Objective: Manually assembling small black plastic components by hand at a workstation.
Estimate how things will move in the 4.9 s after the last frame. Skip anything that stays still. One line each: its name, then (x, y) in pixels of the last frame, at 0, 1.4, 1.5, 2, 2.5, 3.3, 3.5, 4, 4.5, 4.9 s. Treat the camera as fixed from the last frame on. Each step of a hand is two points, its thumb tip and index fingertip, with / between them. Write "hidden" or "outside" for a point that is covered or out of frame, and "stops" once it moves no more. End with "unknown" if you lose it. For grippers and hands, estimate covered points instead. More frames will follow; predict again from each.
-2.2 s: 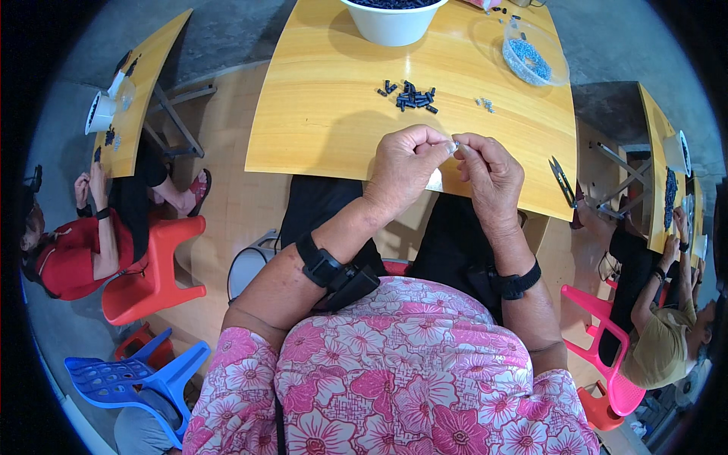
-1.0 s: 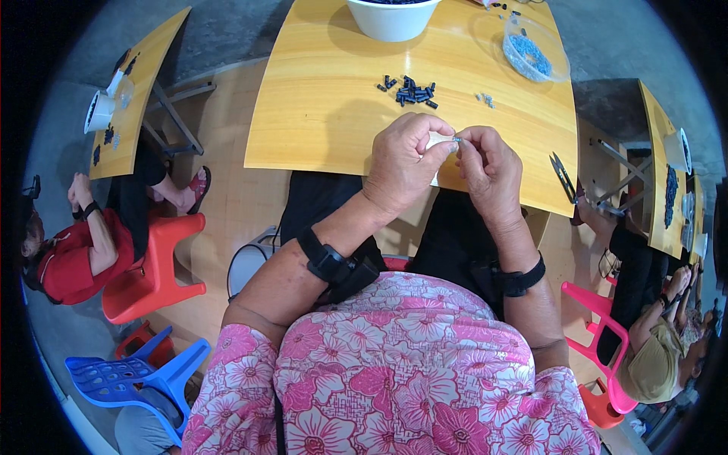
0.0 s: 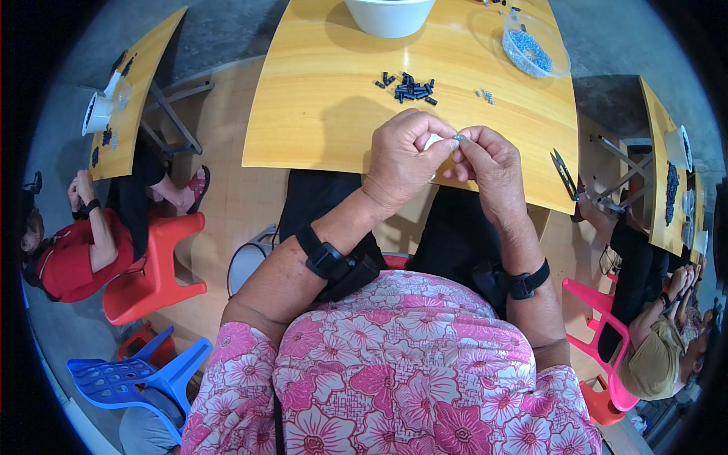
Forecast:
small blue and silver insert: (458, 138) (465, 132) (468, 127) (442, 146) (426, 157) (426, 165) (426, 168) (426, 174) (426, 174) (421, 169)
left hand: (450, 143)/(445, 137) (444, 133)/(443, 128) (441, 143)/(441, 137) (436, 150)/(432, 155) (419, 158)/(420, 162) (398, 158)/(419, 158) (393, 155)/(416, 150) (414, 172)/(426, 173) (415, 174)/(429, 169) (412, 167)/(424, 168)
right hand: (461, 137)/(452, 143) (472, 131)/(471, 136) (472, 128)/(469, 132) (447, 152)/(448, 151) (439, 162)/(431, 149) (448, 161)/(448, 154) (444, 162)/(445, 156) (426, 177)/(428, 172) (427, 180)/(430, 174) (424, 176)/(422, 167)

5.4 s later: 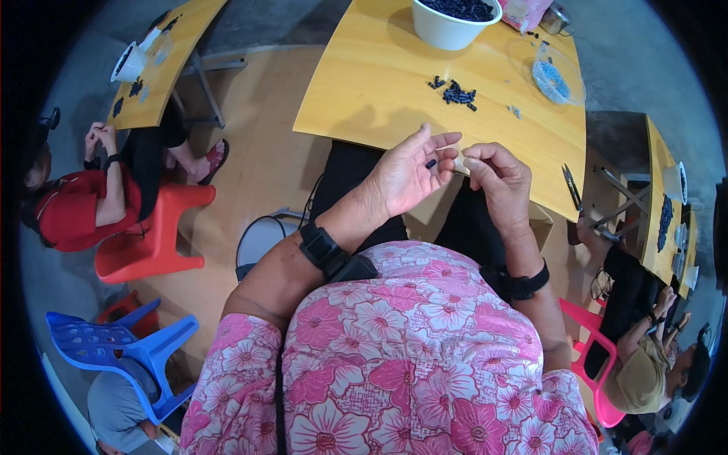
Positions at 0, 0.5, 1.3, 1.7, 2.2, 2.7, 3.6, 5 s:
small black plastic sleeve: (431, 164) (429, 158) (439, 166) (451, 148) (448, 140) (442, 141) hidden (457, 149)
left hand: (426, 126)/(453, 141) (409, 118)/(450, 133) (426, 122)/(464, 140) (436, 109)/(468, 127) (445, 131)/(459, 126) (449, 145)/(461, 135) (452, 140)/(459, 130) (456, 153)/(456, 120)
right hand: (469, 161)/(467, 155) (453, 171)/(448, 162) (446, 182)/(444, 172) (454, 164)/(452, 154) (465, 147)/(462, 139) (472, 145)/(468, 140) (473, 145)/(470, 139) (465, 151)/(460, 143)

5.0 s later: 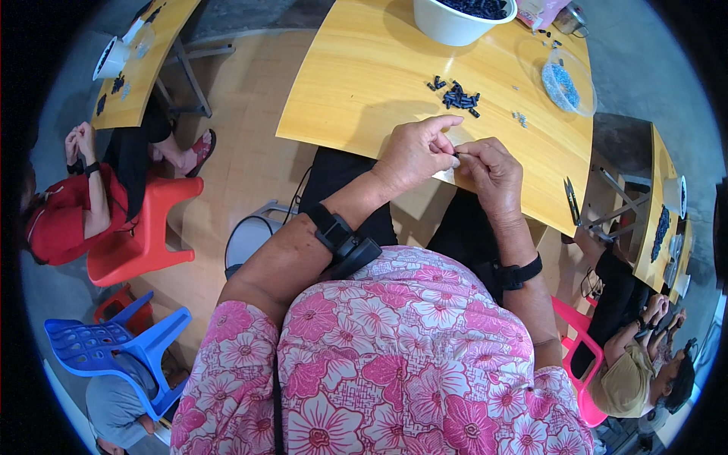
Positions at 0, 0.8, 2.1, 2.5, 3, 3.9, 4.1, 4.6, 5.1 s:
small black plastic sleeve: (456, 156) (458, 149) (439, 145) (442, 149) (441, 148) (439, 142) (439, 142) (442, 143) (445, 144)
small black plastic cap: hidden hidden hidden hidden hidden (483, 141) (486, 138) (460, 141) (452, 143)
left hand: (455, 160)/(458, 124) (455, 154)/(454, 119) (441, 151)/(441, 142) (441, 155)/(441, 147) (440, 154)/(440, 146) (436, 149)/(439, 140) (437, 148)/(440, 139) (440, 147)/(440, 138) (442, 150)/(442, 136)
right hand: (465, 158)/(461, 150) (465, 157)/(462, 147) (487, 135)/(484, 127) (487, 108)/(480, 96) (485, 114)/(484, 112) (481, 146)/(484, 145) (486, 142)/(488, 134) (463, 141)/(459, 134) (457, 143)/(451, 141)

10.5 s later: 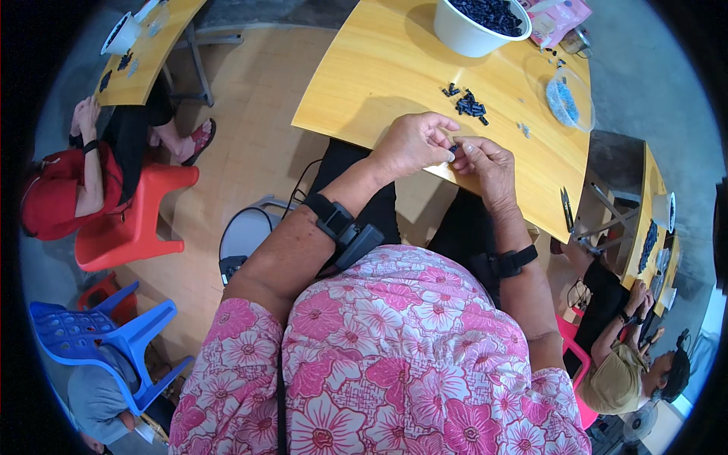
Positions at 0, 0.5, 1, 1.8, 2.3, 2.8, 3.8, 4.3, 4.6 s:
left hand: (449, 155)/(454, 131) (454, 153)/(450, 131) (452, 152)/(453, 132) (454, 150)/(455, 131) (444, 156)/(454, 132) (444, 159)/(438, 149) (442, 161)/(438, 142) (441, 160)/(437, 144) (443, 167)/(434, 152)
right hand: (465, 144)/(454, 144) (460, 144)/(455, 147) (460, 145)/(454, 144) (460, 149)/(455, 140) (467, 150)/(461, 134) (426, 120)/(428, 86) (391, 148)/(405, 99) (452, 112)/(443, 95) (454, 174)/(453, 149)

